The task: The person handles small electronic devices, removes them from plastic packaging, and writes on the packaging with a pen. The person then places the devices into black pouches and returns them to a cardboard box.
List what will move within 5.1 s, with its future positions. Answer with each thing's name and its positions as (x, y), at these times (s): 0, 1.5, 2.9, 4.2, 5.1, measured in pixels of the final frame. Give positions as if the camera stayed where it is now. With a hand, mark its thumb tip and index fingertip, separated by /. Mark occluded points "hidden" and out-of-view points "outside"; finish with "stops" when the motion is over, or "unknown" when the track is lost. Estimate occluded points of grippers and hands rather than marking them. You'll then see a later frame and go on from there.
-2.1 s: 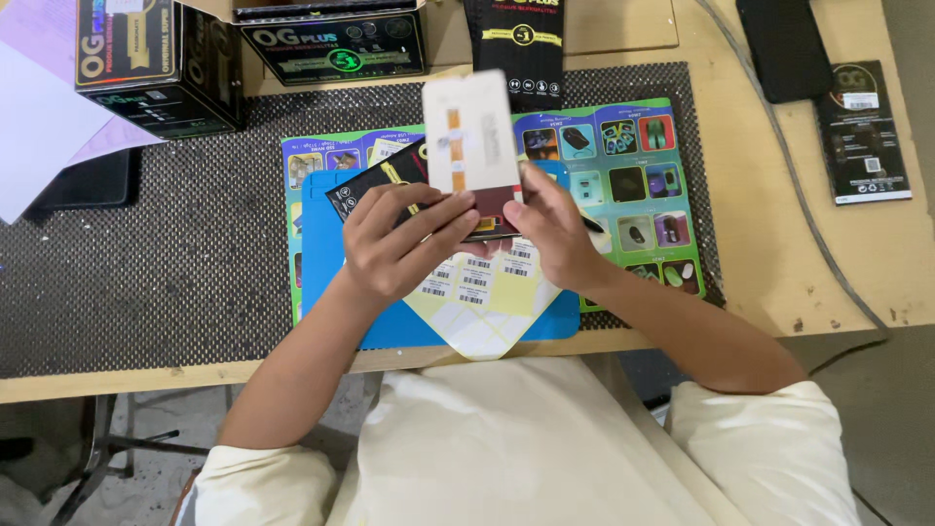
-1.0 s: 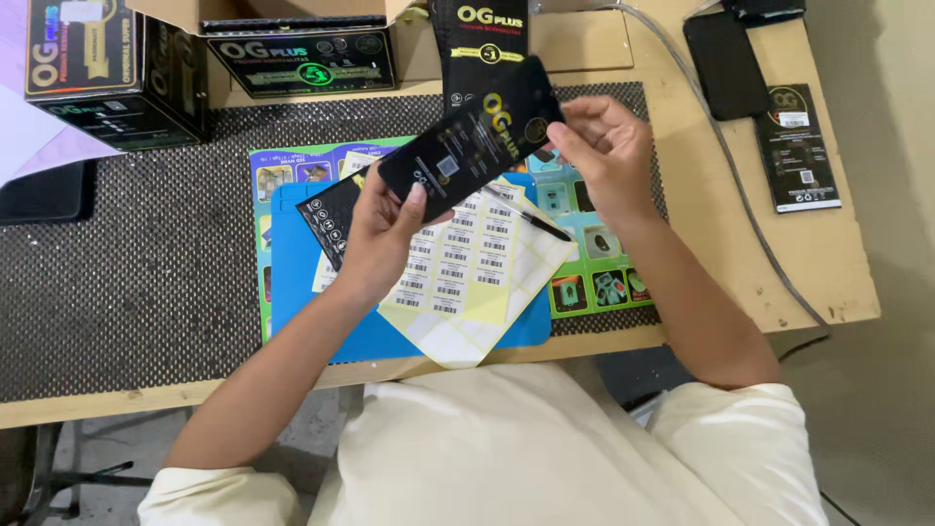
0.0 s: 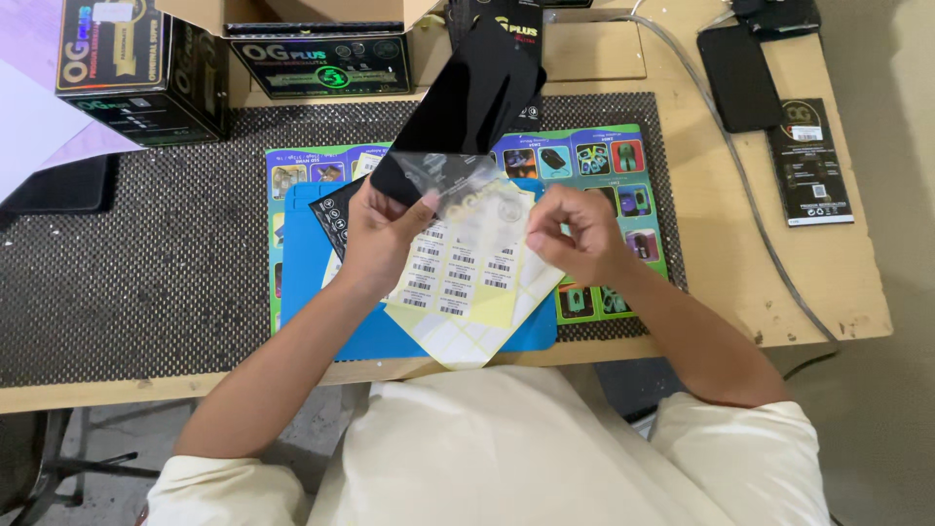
phone display panel with flex cable: (456, 114) (456, 100) (518, 211) (502, 217) (517, 234)
clear OG Plus protective film: (470, 199) (464, 211) (517, 196) (504, 197) (514, 219)
left hand: (432, 205)/(421, 184) (423, 208)/(407, 171) (463, 226)/(485, 190) (436, 186)/(457, 192) (458, 208)/(476, 246)
right hand: (523, 237)/(523, 232) (534, 228)/(537, 219) (598, 151)/(607, 165) (579, 167)/(589, 173) (586, 167)/(594, 177)

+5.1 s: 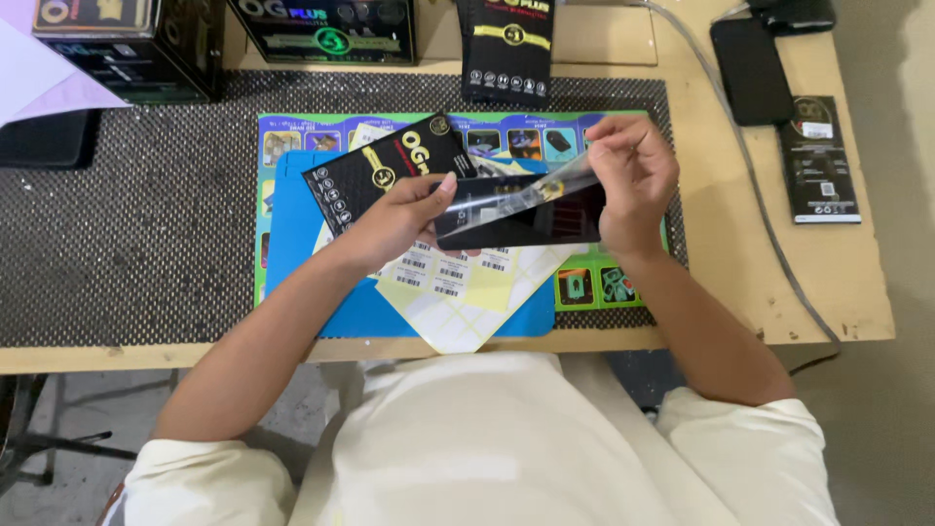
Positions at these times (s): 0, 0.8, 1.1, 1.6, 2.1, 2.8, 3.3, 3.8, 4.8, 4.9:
phone display panel with flex cable: (519, 213) (516, 175) (503, 174) (515, 188) (507, 183) (487, 103) (477, 104) (463, 111) (452, 102) (451, 101)
clear OG Plus protective film: (517, 197) (517, 155) (507, 158) (514, 168) (508, 167) (491, 151) (486, 175) (479, 188) (449, 191) (448, 190)
left hand: (458, 182)/(475, 225) (447, 156)/(465, 182) (436, 151)/(457, 173) (453, 171)/(477, 176) (452, 197)/(465, 191) (423, 168)/(433, 124) (416, 191)/(419, 149) (410, 191)/(407, 147) (400, 182)/(394, 110) (397, 183)/(391, 111)
right hand: (596, 147)/(603, 157) (613, 121)/(617, 132) (600, 125)/(608, 138) (596, 125)/(601, 133) (601, 125)/(598, 132) (604, 148)/(603, 146) (613, 158)/(606, 150) (592, 183)/(595, 162) (556, 191)/(553, 192) (556, 191)/(553, 192)

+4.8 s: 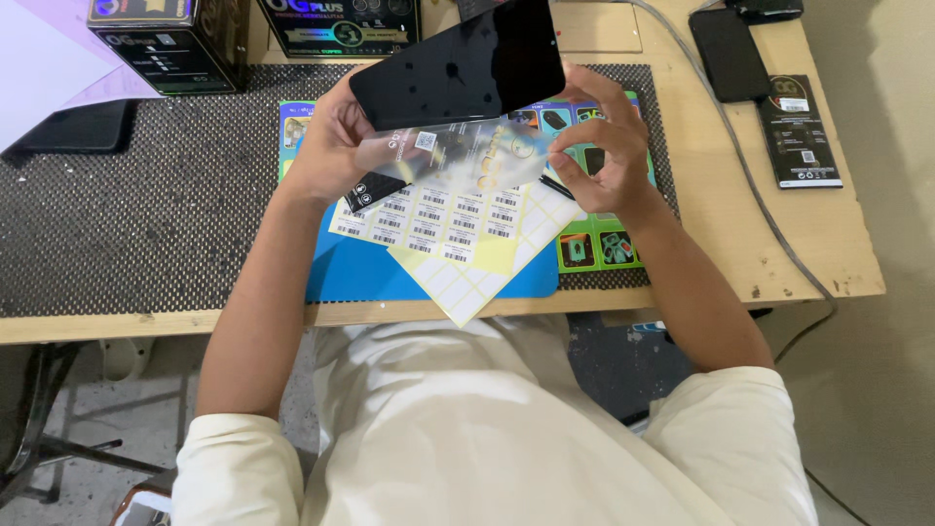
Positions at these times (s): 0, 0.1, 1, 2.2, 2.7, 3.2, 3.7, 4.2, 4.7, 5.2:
phone display panel with flex cable: (459, 69) (458, 68) (469, 87) (495, 102) (488, 108) (495, 96) (498, 126) (471, 165) (479, 166) (468, 174)
clear OG Plus protective film: (457, 150) (457, 150) (484, 98) (497, 102) (495, 108) (495, 96) (498, 126) (471, 165) (479, 166) (468, 174)
left hand: (414, 141)/(408, 78) (412, 143)/(406, 80) (439, 144)/(430, 75) (455, 150)/(455, 100) (435, 134)/(443, 100) (465, 160)/(445, 124) (482, 174)/(471, 149) (469, 160)/(469, 171) (438, 143)/(431, 187) (459, 142)/(464, 168)
right hand: (553, 147)/(550, 150) (553, 147)/(550, 150) (585, 87)/(581, 96) (583, 81)/(569, 46) (555, 94)/(574, 58) (557, 111)/(529, 119) (513, 148)/(517, 139) (486, 184)/(475, 141) (501, 184)/(491, 144) (488, 189)/(473, 151)

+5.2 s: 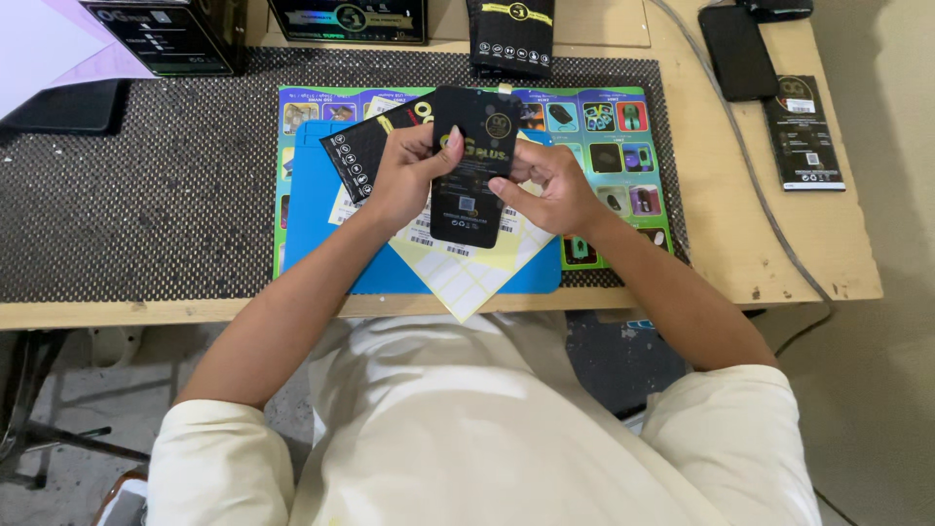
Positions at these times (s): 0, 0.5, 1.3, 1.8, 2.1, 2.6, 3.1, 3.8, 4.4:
phone display panel with flex cable: (473, 167) (477, 168) (503, 124) (474, 88) (494, 113) (493, 107) (499, 115) (520, 159) (515, 155)
clear OG Plus protective film: (473, 167) (477, 168) (503, 124) (474, 88) (494, 113) (493, 107) (499, 115) (520, 159) (515, 155)
left hand: (465, 133)/(469, 160) (428, 119)/(452, 164) (453, 129)/(456, 175) (477, 124)/(475, 129) (476, 154)/(479, 157) (469, 140)/(450, 175) (475, 146)/(457, 180) (494, 179)/(482, 199) (490, 175)/(481, 192)
right hand: (494, 182)/(479, 143) (497, 180)/(483, 137) (522, 138)/(518, 121) (518, 138)/(519, 109) (511, 151)/(512, 150) (513, 136)/(508, 120) (557, 110)/(521, 130) (553, 102)/(551, 113) (565, 102)/(558, 124)

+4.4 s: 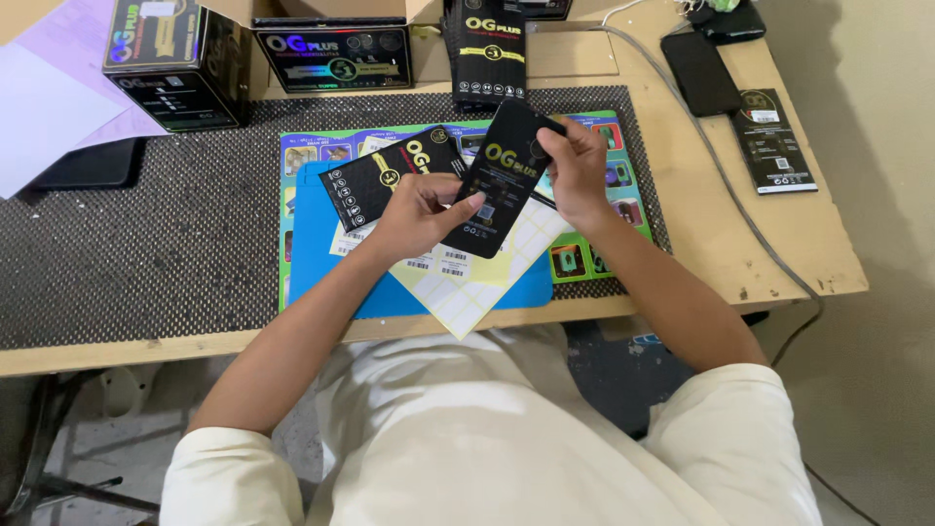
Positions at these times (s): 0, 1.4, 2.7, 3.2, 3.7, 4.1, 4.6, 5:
phone display panel with flex cable: (500, 180) (487, 158) (496, 151) (491, 150) (506, 126) (489, 133) (448, 121) (414, 120)
clear OG Plus protective film: (500, 180) (487, 158) (496, 151) (491, 150) (506, 126) hidden hidden hidden
left hand: (477, 199)/(470, 215) (462, 176)/(455, 198) (469, 181)/(459, 127) (458, 179)/(447, 126) (475, 189)/(482, 132) (449, 191)/(461, 160) (461, 169)/(442, 122) (435, 152)/(403, 125)
right hand: (541, 130)/(538, 150) (516, 165)/(503, 151) (517, 180)/(516, 171) (534, 153)/(530, 189) (540, 151)/(533, 197) (501, 165)/(497, 137) (493, 180)/(489, 174) (492, 241)/(486, 238)

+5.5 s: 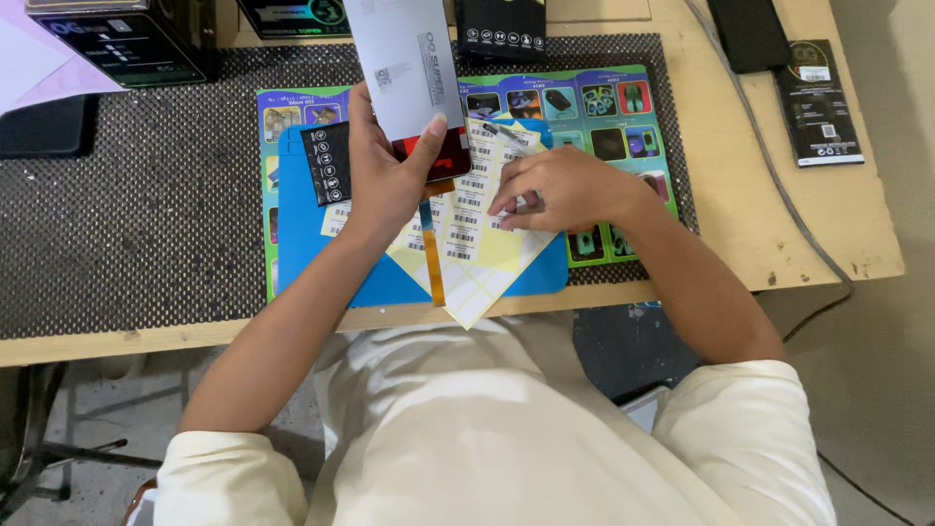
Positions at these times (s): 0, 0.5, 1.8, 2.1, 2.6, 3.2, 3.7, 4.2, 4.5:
phone display panel with flex cable: (412, 80) (419, 79) (461, 106) (468, 111) (506, 139) (501, 128) (477, 183) (455, 154) (452, 151)
small white barcode sticker: (501, 221) (505, 222) (514, 217) (519, 170) (515, 132) (502, 109) (463, 166) (442, 131) (435, 126)
left hand: (440, 121)/(399, 84) (446, 122)/(408, 90) (464, 152)/(442, 109) (471, 160)/(450, 118) (493, 192)/(494, 152) (489, 178)/(482, 144) (482, 156)/(479, 137) (415, 115)/(437, 94) (431, 121)/(429, 99)
right hand: (502, 224)/(493, 219) (504, 224)/(494, 220) (518, 223)/(522, 214) (525, 172)/(507, 162) (519, 139)/(519, 121) (518, 107)/(586, 50) (491, 161)/(496, 113) (530, 132)/(560, 127) (554, 183)/(553, 156)

